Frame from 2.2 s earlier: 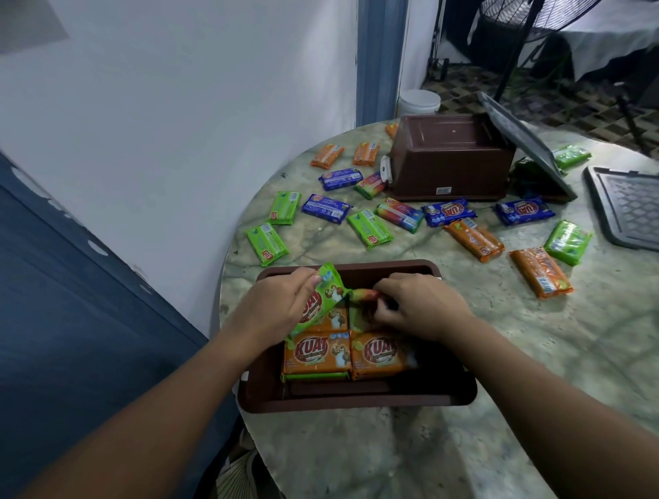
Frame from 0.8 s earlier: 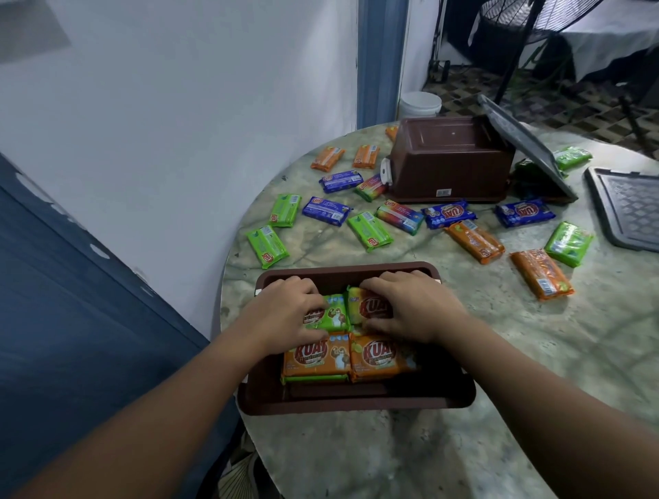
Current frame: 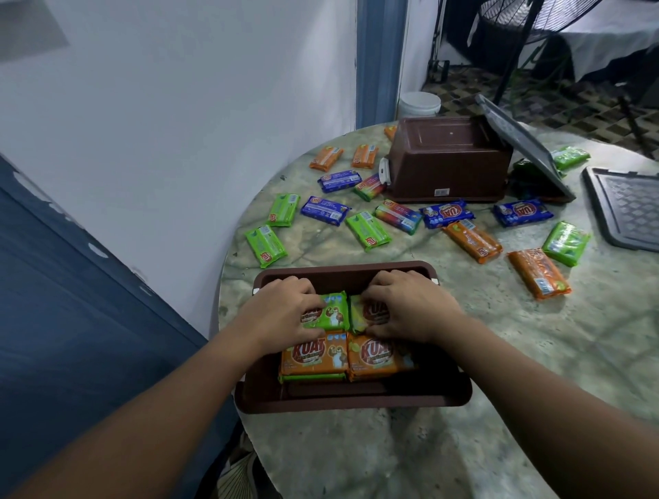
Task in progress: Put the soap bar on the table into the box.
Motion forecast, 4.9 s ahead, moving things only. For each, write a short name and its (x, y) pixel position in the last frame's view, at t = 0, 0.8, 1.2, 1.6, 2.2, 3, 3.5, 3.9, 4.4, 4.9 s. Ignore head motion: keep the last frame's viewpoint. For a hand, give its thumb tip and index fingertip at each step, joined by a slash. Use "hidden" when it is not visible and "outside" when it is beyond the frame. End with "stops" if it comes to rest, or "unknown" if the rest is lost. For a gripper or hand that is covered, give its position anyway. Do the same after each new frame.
open brown plastic box: (352, 340) (348, 334) (326, 309) stops
green soap bar: (317, 313) (298, 288) stops
rainbow soap bar: (376, 313) (355, 282) stops
green soap bar: (266, 245) (266, 245) (266, 245) (266, 245) (279, 258) (261, 239) (266, 210) (290, 258) (296, 313) (299, 324)
green soap bar: (283, 209) (283, 209) (283, 209) (283, 209) (283, 209) (280, 223) (303, 218) (328, 253) (352, 316) (352, 310)
left hand: (327, 330)/(326, 301) (303, 274)/(283, 267) (289, 256)/(271, 253) (275, 226)/(262, 245) (286, 240)/(259, 228) (269, 242)/(243, 222) (271, 219)/(243, 194) (292, 284)/(283, 235) (303, 327)/(300, 308) (308, 307)/(310, 286)
right hand: (364, 326)/(356, 288) (361, 269)/(360, 256) (345, 251)/(345, 242) (317, 224)/(334, 247) (301, 230)/(278, 210) (287, 236)/(273, 208) (292, 233)/(297, 195) (317, 274)/(328, 228) (349, 338)/(343, 286) (345, 330)/(343, 280)

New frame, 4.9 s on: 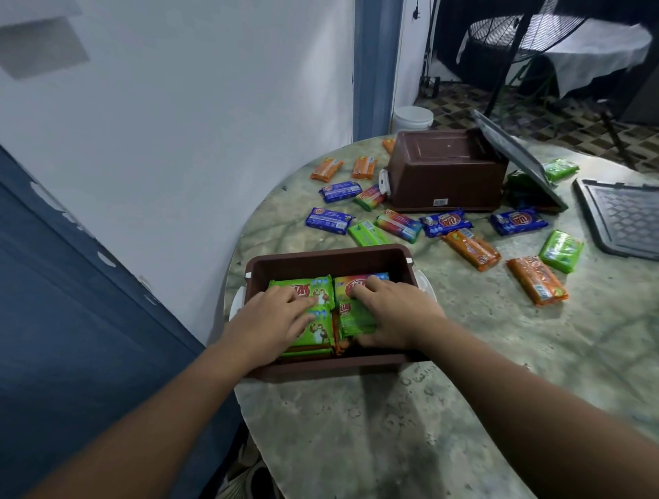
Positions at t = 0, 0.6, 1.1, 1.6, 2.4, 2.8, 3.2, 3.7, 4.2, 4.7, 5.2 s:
open brown plastic box: (334, 314) (334, 314) (334, 314) (334, 314) (334, 314) (335, 314) (333, 308) (329, 298) stops
green soap bar: (304, 292) (304, 292) (304, 292) (304, 292) (304, 292) (304, 292) (308, 286) (314, 276) (313, 281) stops
green soap bar: (305, 331) (305, 326) (306, 328) (305, 327) (305, 326) (301, 327) (298, 317) (298, 301) stops
green soap bar: (369, 235) (369, 235) (369, 235) (369, 235) (369, 235) (369, 235) (369, 235) (369, 235) (369, 235) (363, 233) (362, 219)
left hand: (317, 314)/(317, 294) (320, 345)/(321, 306) (314, 348)/(318, 304) (316, 346)/(318, 304) (323, 348)/(316, 303) (306, 276)/(293, 249) (306, 254)/(306, 243) (321, 242)/(319, 237) (332, 218)/(327, 217) (322, 234)/(336, 209) (333, 243)/(326, 218)
right hand: (353, 337)/(349, 287) (363, 344)/(353, 287) (353, 315)/(353, 304) (347, 318)/(341, 288) (352, 340)/(346, 295) (359, 268)/(359, 244) (362, 256)/(366, 244) (364, 252)/(372, 243) (358, 228)/(373, 235) (356, 253)/(375, 220) (346, 233)/(376, 211)

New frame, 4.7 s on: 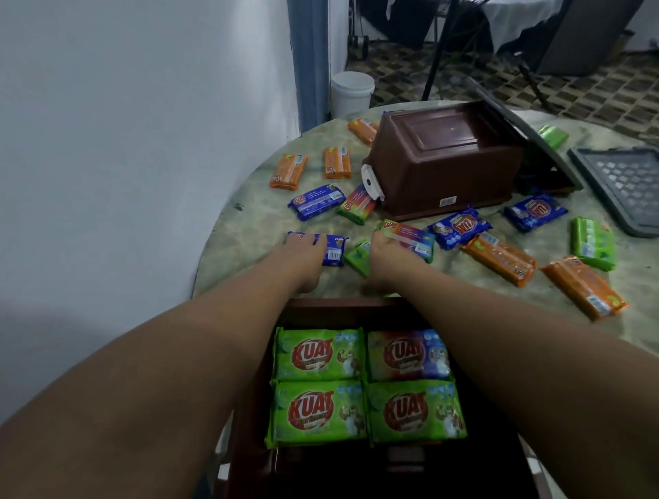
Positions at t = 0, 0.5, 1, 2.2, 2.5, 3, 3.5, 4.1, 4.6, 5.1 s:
blue soap bar: (317, 248) (326, 255) (320, 242) (342, 355) (334, 364) (329, 356) stops
green soap bar: (364, 258) (364, 243) (397, 247) (409, 351) (408, 353) (407, 352) (411, 358) (408, 351) (410, 351) (407, 362)
left hand: (310, 271)/(321, 230) (331, 284)/(311, 248) (333, 271)/(298, 228) (344, 357)/(336, 322) (339, 350)/(332, 316) (338, 378)/(345, 331) (334, 381)/(336, 331) stops
right hand: (364, 291)/(376, 239) (351, 272)/(382, 232) (379, 276)/(413, 224) (397, 381)/(391, 311) (397, 385)/(391, 312) (396, 380)/(389, 312) (408, 334)/(393, 308) (395, 368)/(391, 311) (419, 327)/(403, 290) (402, 384)/(398, 319)

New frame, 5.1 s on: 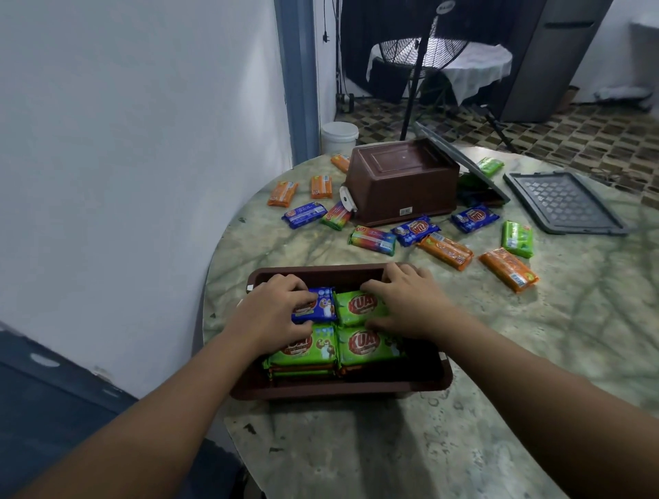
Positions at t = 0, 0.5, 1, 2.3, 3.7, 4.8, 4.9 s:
open brown plastic box: (340, 333) (340, 333) (336, 333) (492, 341) (500, 338) stops
green soap bar: (303, 347) (303, 347) (300, 345) (440, 341) (450, 353) stops
green soap bar: (371, 344) (371, 344) (370, 342) (516, 360) (507, 364) stops
blue soap bar: (311, 306) (308, 304) (305, 305) (456, 302) (460, 298) stops
green soap bar: (364, 307) (364, 303) (367, 303) (522, 319) (523, 311) stops
orange soap bar: (446, 251) (446, 251) (446, 251) (446, 251) (447, 263) (454, 309) (451, 323)
orange soap bar: (509, 270) (509, 270) (509, 270) (509, 270) (495, 267) (529, 303) (528, 317)
left hand: (314, 321)/(316, 293) (311, 299)/(301, 272) (287, 276)/(258, 274) (444, 270)/(419, 254) (442, 279)/(446, 251) (459, 340)/(454, 282) (454, 353)/(449, 292)
right hand: (361, 321)/(359, 281) (371, 281)/(392, 256) (407, 282)/(410, 279) (566, 310)/(575, 305) (493, 287)/(512, 261) (523, 331)/(534, 290) (527, 348)/(533, 301)

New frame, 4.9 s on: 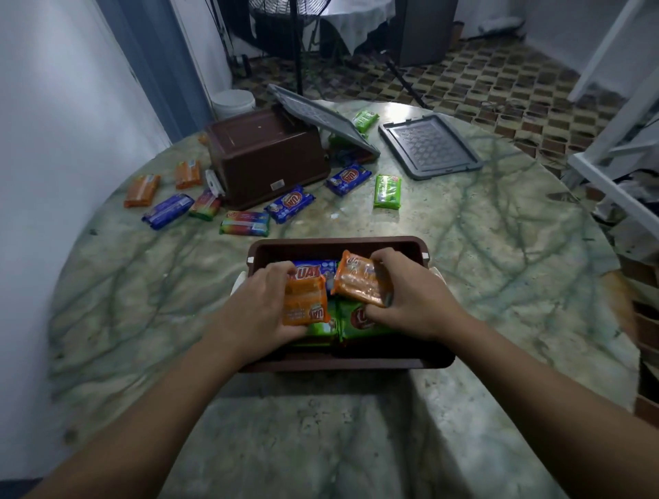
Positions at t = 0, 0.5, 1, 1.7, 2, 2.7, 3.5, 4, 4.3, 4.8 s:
orange soap bar: (302, 300) (308, 287) (306, 309) (305, 313) (305, 312) (305, 311) (295, 296) (304, 307) (307, 313) (307, 314)
orange soap bar: (362, 279) (363, 293) (364, 295) (357, 292) (366, 294) (367, 310) stops
left hand: (307, 330)/(293, 271) (313, 299)/(310, 277) (312, 293)/(312, 274) (317, 336)/(315, 284) (318, 336)/(316, 284) (322, 336)/(316, 288) (293, 281)/(285, 268) (305, 326)/(293, 280) (308, 333)/(320, 286) (313, 330)/(325, 286)
right hand: (364, 310)/(370, 261) (362, 321)/(368, 273) (367, 324)/(370, 274) (360, 302)/(353, 282) (374, 279)/(363, 268) (358, 336)/(350, 283) stops

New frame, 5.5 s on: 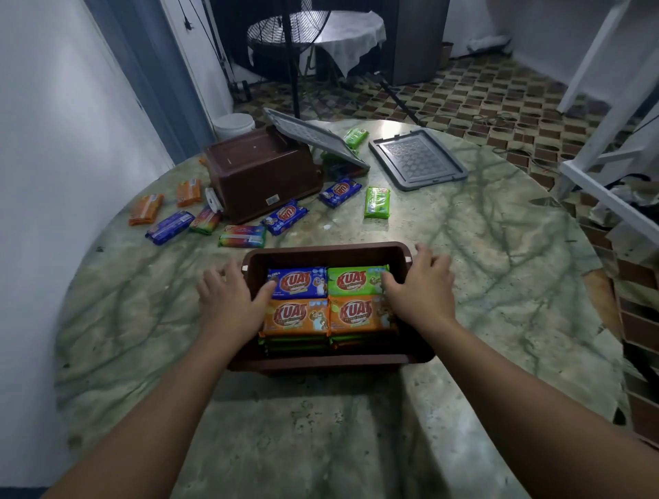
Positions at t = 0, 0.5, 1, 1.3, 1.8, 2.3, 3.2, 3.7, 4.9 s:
open brown plastic box: (329, 309) (321, 311) (251, 332) (252, 332) (253, 329) (259, 345) (306, 366) (337, 369) (445, 313)
blue soap bar: (298, 282) (284, 289) (206, 325) (206, 325) (206, 327) (208, 354) (263, 400) (296, 407) (438, 345)
green soap bar: (358, 280) (345, 279) (263, 290) (262, 291) (267, 290) (266, 301) (301, 321) (330, 326) (435, 273)
orange soap bar: (295, 317) (287, 323) (226, 356) (227, 356) (223, 359) (230, 381) (288, 417) (319, 418) (444, 362)
orange soap bar: (360, 314) (352, 311) (284, 316) (284, 316) (285, 316) (287, 323) (322, 334) (348, 334) (440, 285)
left hand: (271, 282)/(237, 266) (239, 290)/(237, 291) (155, 346)/(154, 355) (155, 346)/(154, 355) (153, 349)/(149, 359) (155, 394)/(139, 407) (231, 469)/(215, 490) (278, 483)/outside (466, 397)/(462, 415)
right hand: (386, 273)/(414, 253) (385, 270)/(390, 264) (301, 268)/(296, 257) (301, 268)/(296, 257) (300, 271)/(293, 258) (296, 277)/(283, 263) (312, 286)/(291, 278) (332, 289)/(309, 280) (412, 250)/(385, 244)

